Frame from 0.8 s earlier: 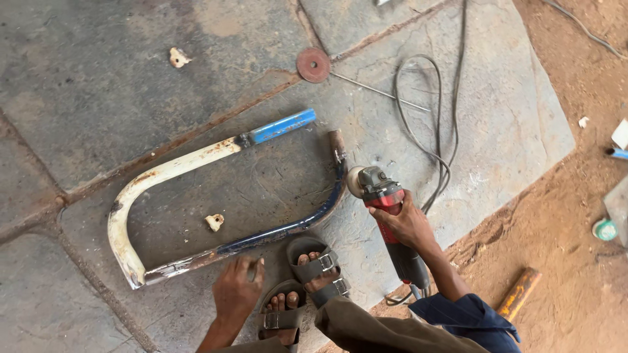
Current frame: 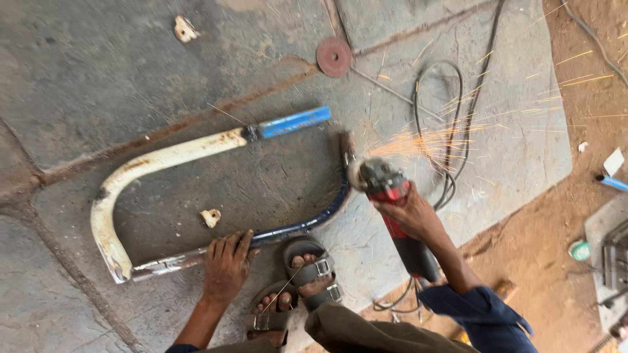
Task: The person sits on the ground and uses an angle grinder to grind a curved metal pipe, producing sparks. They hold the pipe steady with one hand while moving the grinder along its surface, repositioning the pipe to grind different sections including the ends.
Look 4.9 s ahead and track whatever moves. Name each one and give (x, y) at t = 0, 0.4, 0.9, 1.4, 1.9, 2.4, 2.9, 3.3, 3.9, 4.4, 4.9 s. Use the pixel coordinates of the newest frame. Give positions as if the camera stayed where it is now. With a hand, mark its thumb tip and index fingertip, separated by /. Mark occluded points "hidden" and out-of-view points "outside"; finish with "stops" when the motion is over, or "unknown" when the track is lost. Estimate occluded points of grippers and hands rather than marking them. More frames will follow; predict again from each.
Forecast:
red and black angle grinder: (394, 211) (399, 208) (403, 207) (404, 213) (407, 205) (400, 206) (398, 216) (395, 228) (388, 224) (394, 225) (388, 223)
right hand: (380, 211)/(380, 190) (383, 208)/(372, 200) (391, 207)/(379, 198) (390, 210)/(401, 183) (390, 208)/(422, 182) (376, 210)/(404, 174) (382, 215)/(410, 198) (381, 215)/(389, 198) (375, 213)/(386, 195) (377, 223)/(383, 194) (370, 219)/(395, 198)

